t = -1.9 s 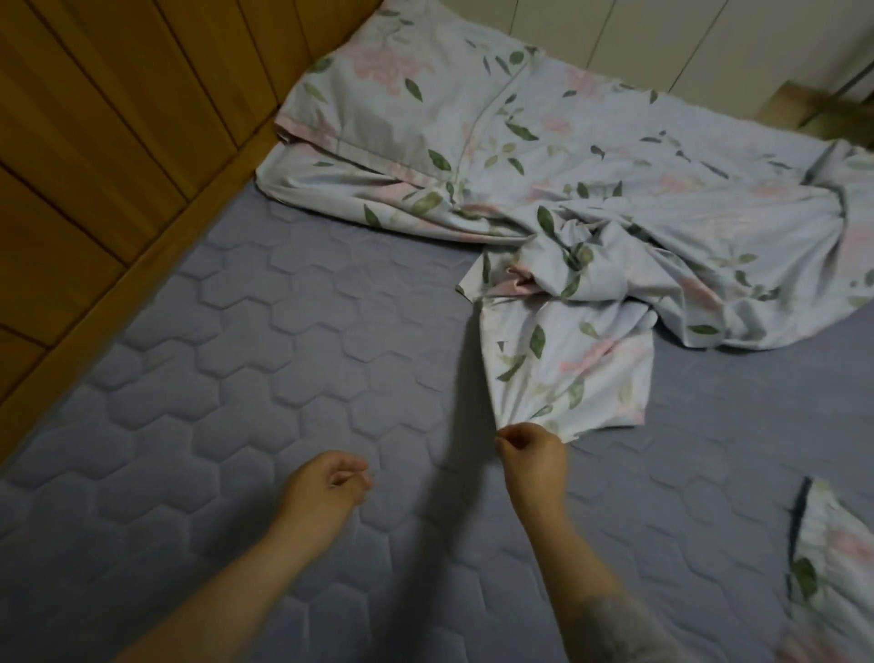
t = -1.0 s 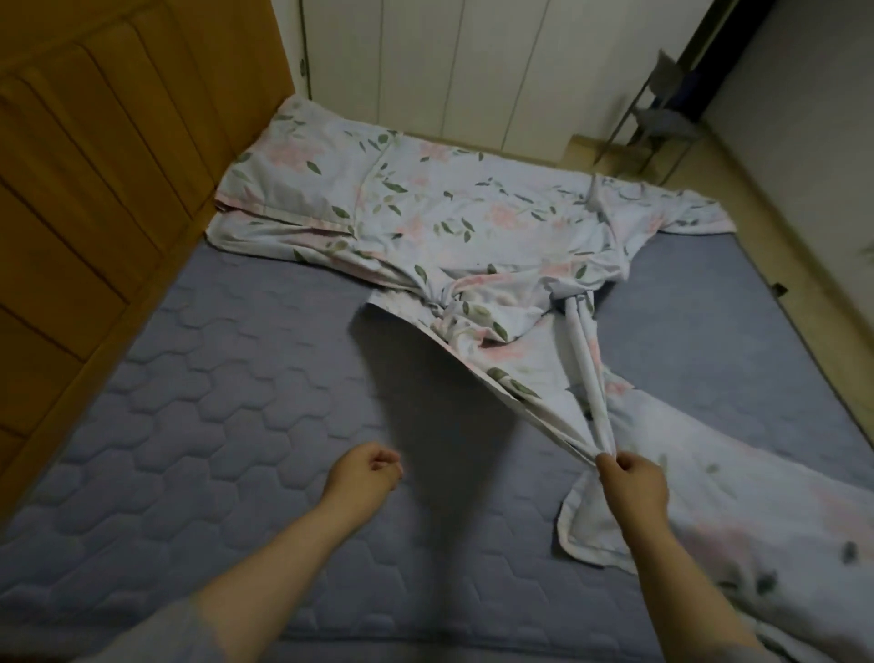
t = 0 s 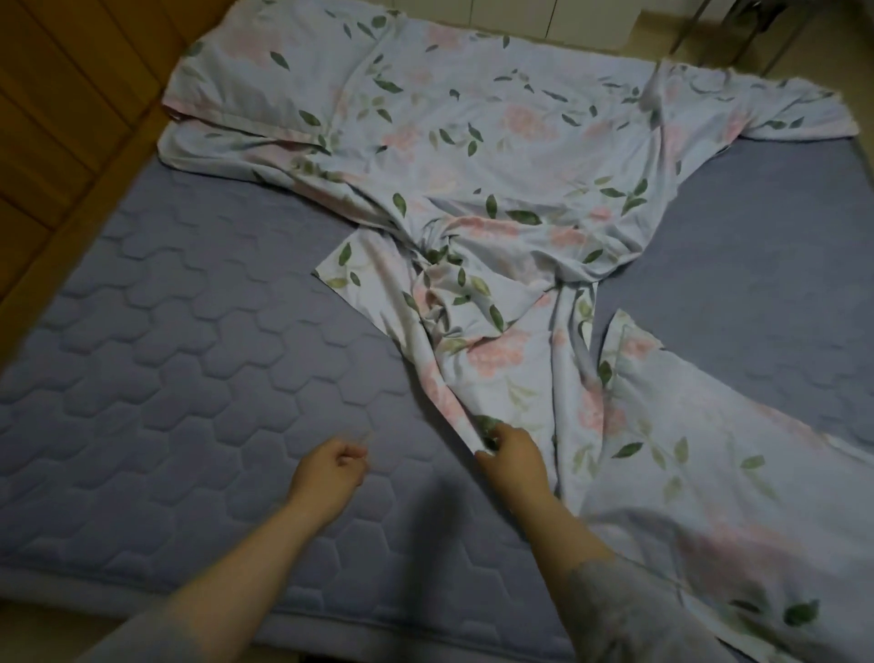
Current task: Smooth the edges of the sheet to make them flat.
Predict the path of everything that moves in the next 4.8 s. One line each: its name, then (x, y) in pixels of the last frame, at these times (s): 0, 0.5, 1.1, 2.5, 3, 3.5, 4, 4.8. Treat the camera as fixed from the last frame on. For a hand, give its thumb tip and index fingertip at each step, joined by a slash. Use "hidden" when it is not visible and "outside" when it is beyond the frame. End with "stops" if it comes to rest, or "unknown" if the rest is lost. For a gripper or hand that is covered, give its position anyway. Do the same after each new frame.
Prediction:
floral bed sheet: (492, 212) (467, 240) (469, 226) (19, 642) (89, 570) (354, 316) (445, 232) (317, 301)
left hand: (360, 465)/(365, 461) (341, 442)/(343, 443) (414, 387)/(418, 422) outside outside (124, 600)/(147, 632) (304, 387)/(332, 400) outside
right hand: (478, 455)/(486, 432) (444, 393)/(445, 383) (483, 457)/(470, 454) outside outside (296, 567)/(308, 597) (448, 496)/(464, 545) (191, 516)/(206, 480)

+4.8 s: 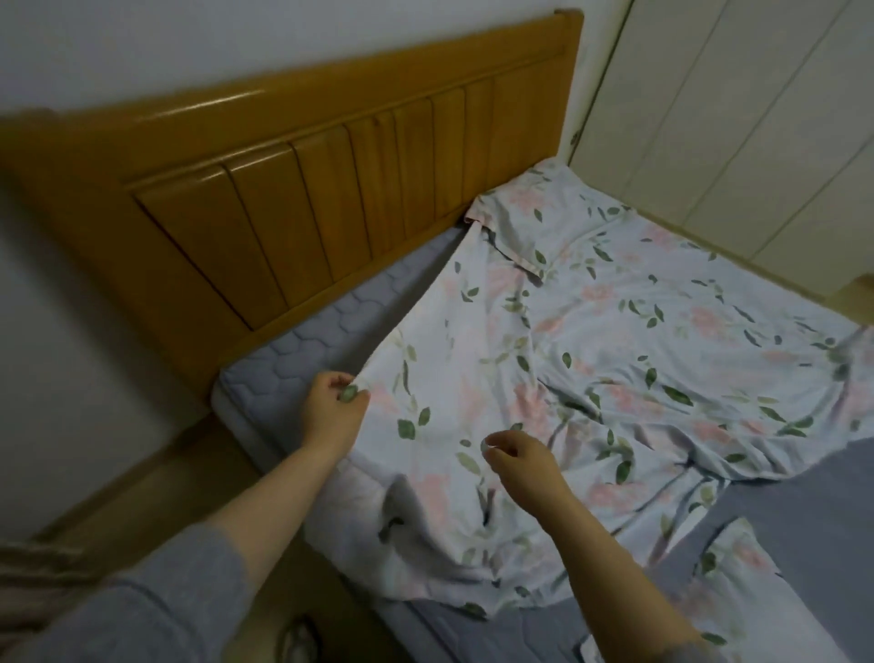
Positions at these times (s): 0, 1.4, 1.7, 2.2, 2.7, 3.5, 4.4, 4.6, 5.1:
floral bed sheet: (587, 383) (483, 357) (487, 375) (497, 390) (496, 387) (485, 380) (467, 408) (465, 406) (455, 402)
left hand: (365, 392)/(353, 384) (177, 350)/(175, 352) (228, 336)/(226, 340) (283, 356)/(281, 360) (283, 352)/(276, 360) (260, 350)/(259, 352) (222, 390)/(224, 395) (230, 396)/(230, 401) (205, 384)/(208, 391)
right hand: (488, 446)/(486, 436) (274, 317)/(271, 321) (297, 333)/(293, 334) (322, 328)/(339, 332) (325, 331)/(325, 332) (291, 324)/(298, 323) (252, 429)/(266, 421) (248, 427)/(252, 432) (245, 386)/(246, 397)

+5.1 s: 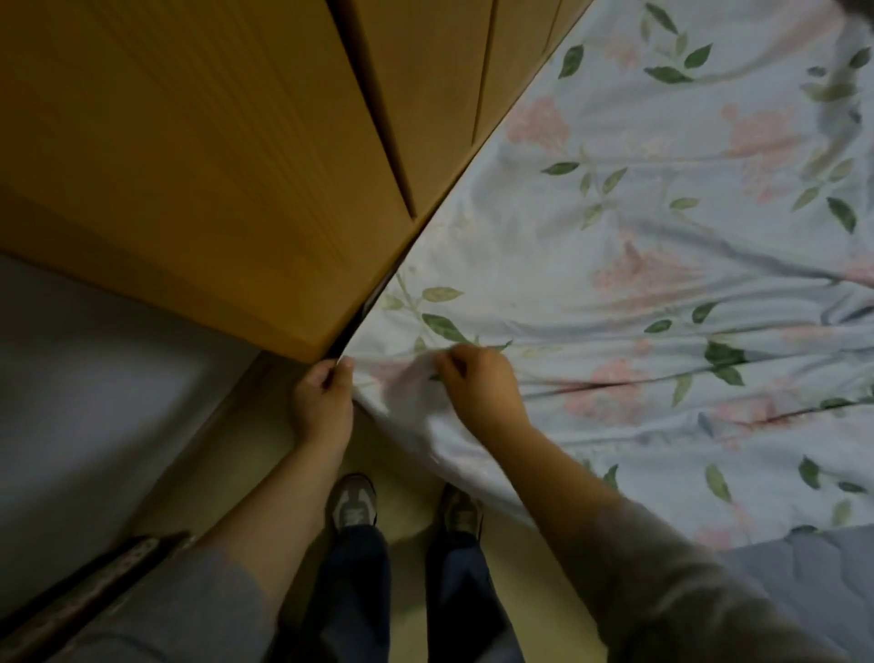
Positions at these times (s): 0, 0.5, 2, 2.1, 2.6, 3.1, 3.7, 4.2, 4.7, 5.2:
floral bed sheet: (669, 273) (648, 270) (872, 227) (872, 227) (872, 227) (872, 227) (872, 227) (780, 302) (831, 310) outside
left hand: (344, 354)/(345, 358) (355, 398)/(352, 433) outside outside outside outside outside (811, 560)/(821, 536) (816, 583)/(841, 587) outside
right hand: (440, 353)/(442, 371) (383, 309)/(390, 321) outside outside outside outside outside outside outside outside

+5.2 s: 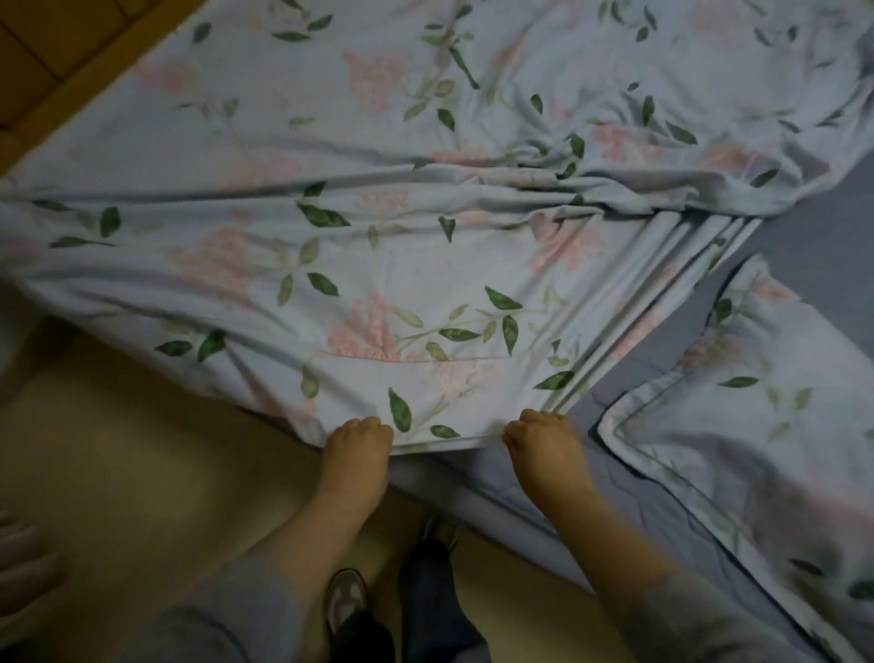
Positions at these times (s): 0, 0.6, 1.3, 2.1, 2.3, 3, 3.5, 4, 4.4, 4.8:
floral bed sheet: (457, 191) (444, 242) (437, 287) (510, 187) (510, 187) (510, 187) (510, 187) (201, 132) (210, 164) (202, 165)
left hand: (372, 439)/(380, 442) (302, 545)/(319, 536) (260, 624)/(273, 619) outside/(195, 660) outside/(39, 650) outside outside outside outside outside
right hand: (524, 467)/(524, 466) (466, 616)/(463, 606) outside (409, 644)/(407, 580) (275, 614)/(287, 550) outside outside (44, 265)/(73, 260) (60, 291)/(86, 286) (58, 305)/(88, 299)

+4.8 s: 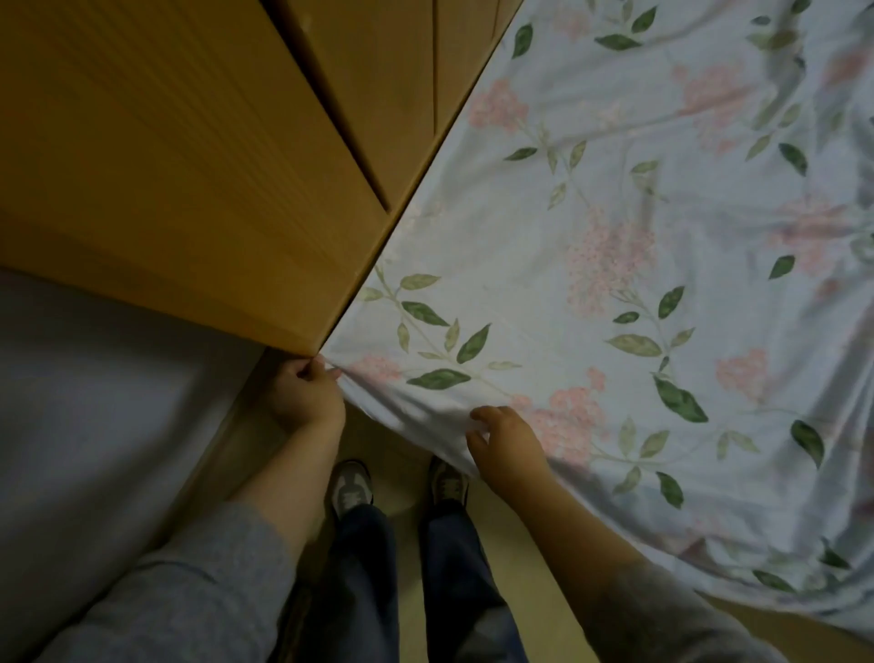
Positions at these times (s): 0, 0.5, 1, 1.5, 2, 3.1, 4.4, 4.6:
floral bed sheet: (655, 273) (812, 236) (812, 236) (812, 236) (812, 236) (757, 276) (715, 269) (712, 266)
left hand: (318, 360)/(326, 365) (356, 368)/(356, 367) (457, 347)/(448, 335) outside outside (652, 497)/(645, 487) (544, 438)/(530, 437) (464, 378)/(436, 356)
right hand: (472, 428)/(472, 407) (472, 434)/(475, 407) (565, 418)/(576, 386) outside outside (718, 559)/(729, 550) (604, 467)/(599, 466) (572, 432)/(563, 422)

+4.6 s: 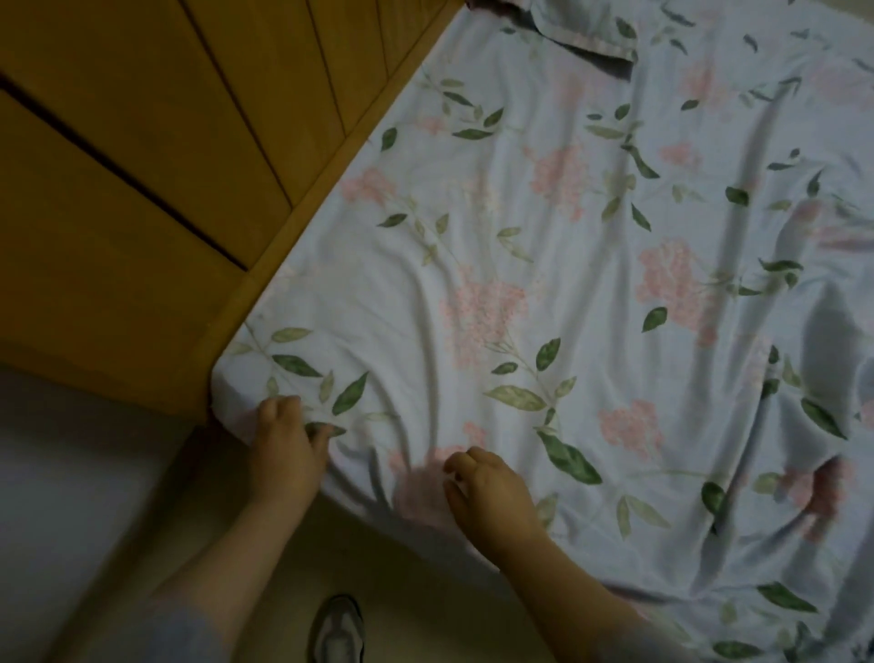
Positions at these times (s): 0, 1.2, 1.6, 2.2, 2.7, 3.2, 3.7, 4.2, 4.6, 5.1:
floral bed sheet: (615, 308) (550, 300) (567, 307) outside stops
left hand: (328, 425)/(300, 406) (241, 434)/(241, 388) (278, 424)/(249, 385) (524, 510)/(488, 477) outside outside outside outside outside outside
right hand: (446, 472)/(443, 464) (321, 484)/(324, 451) (384, 479)/(387, 460) (689, 586)/(691, 526) outside outside outside outside outside outside

